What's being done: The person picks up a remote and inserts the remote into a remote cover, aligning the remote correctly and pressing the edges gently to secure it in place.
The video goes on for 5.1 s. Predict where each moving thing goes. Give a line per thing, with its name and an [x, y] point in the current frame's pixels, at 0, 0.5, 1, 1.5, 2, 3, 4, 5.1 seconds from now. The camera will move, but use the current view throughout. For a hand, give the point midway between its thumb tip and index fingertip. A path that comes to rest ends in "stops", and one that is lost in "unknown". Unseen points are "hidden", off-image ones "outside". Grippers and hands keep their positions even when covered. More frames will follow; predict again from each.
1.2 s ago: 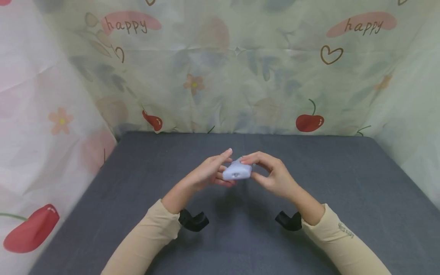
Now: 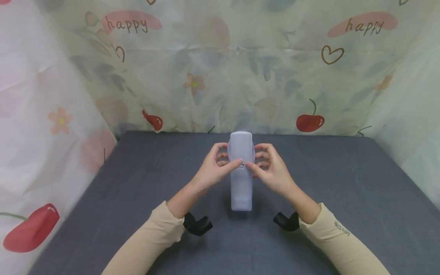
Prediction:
white remote control: [241, 171] [237, 176] [237, 180] [239, 186] [239, 187] [240, 191] [245, 181] [246, 176]
translucent silicone remote cover: [241, 173] [238, 178] [237, 181] [239, 187] [239, 188] [240, 193] [245, 183] [246, 179]
left hand: [235, 151] [236, 146] [238, 151] [242, 157] [243, 158] [245, 160] [249, 151] [244, 143]
right hand: [249, 157] [248, 161] [248, 161] [246, 167] [246, 169] [256, 156] [261, 150] [252, 145]

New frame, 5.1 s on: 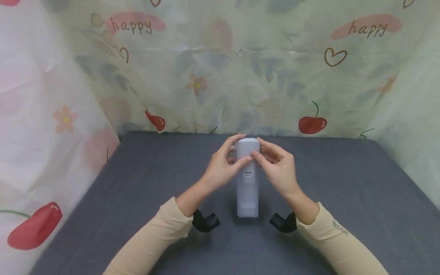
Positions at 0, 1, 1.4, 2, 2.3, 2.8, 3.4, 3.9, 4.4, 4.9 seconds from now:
white remote control: [247, 177] [252, 186] [251, 188] [255, 188] [255, 188] [249, 187] [244, 181] [242, 171] [242, 170] [244, 179]
translucent silicone remote cover: [247, 180] [252, 187] [251, 190] [254, 190] [255, 190] [249, 187] [244, 181] [242, 171] [242, 170] [244, 179]
left hand: [246, 145] [240, 161] [239, 164] [237, 163] [240, 162] [236, 151] [236, 153] [237, 147] [239, 144] [241, 148]
right hand: [254, 146] [251, 155] [247, 159] [255, 160] [256, 159] [250, 159] [247, 158] [246, 150] [247, 148] [252, 152]

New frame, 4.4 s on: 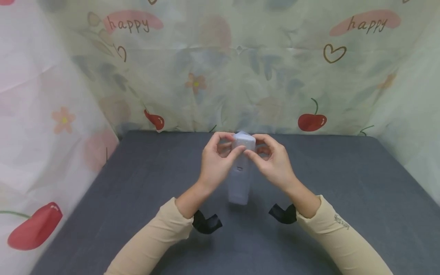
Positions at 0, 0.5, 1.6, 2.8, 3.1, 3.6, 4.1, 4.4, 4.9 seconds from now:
white remote control: [241, 169] [243, 178] [247, 186] [242, 185] [242, 186] [244, 182] [243, 183] [243, 186] [244, 183]
translucent silicone remote cover: [241, 169] [243, 178] [247, 186] [242, 185] [242, 186] [244, 182] [243, 183] [243, 186] [244, 183]
left hand: [238, 142] [240, 146] [246, 152] [241, 146] [242, 148] [241, 148] [243, 152] [242, 150] [241, 162]
right hand: [246, 146] [251, 150] [256, 149] [253, 148] [246, 150] [247, 151] [246, 154] [245, 152] [250, 148]

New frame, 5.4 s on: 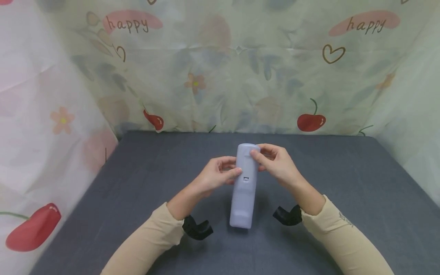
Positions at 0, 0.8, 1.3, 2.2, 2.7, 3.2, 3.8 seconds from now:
white remote control: [245, 185] [249, 167] [249, 163] [244, 163] [244, 165] [245, 172] [244, 177]
translucent silicone remote cover: [245, 185] [249, 167] [249, 163] [244, 163] [244, 165] [245, 172] [244, 177]
left hand: [241, 164] [245, 167] [234, 158] [237, 167] [236, 168] [237, 173] [237, 177]
right hand: [249, 150] [248, 158] [255, 153] [250, 165] [249, 167] [249, 172] [249, 176]

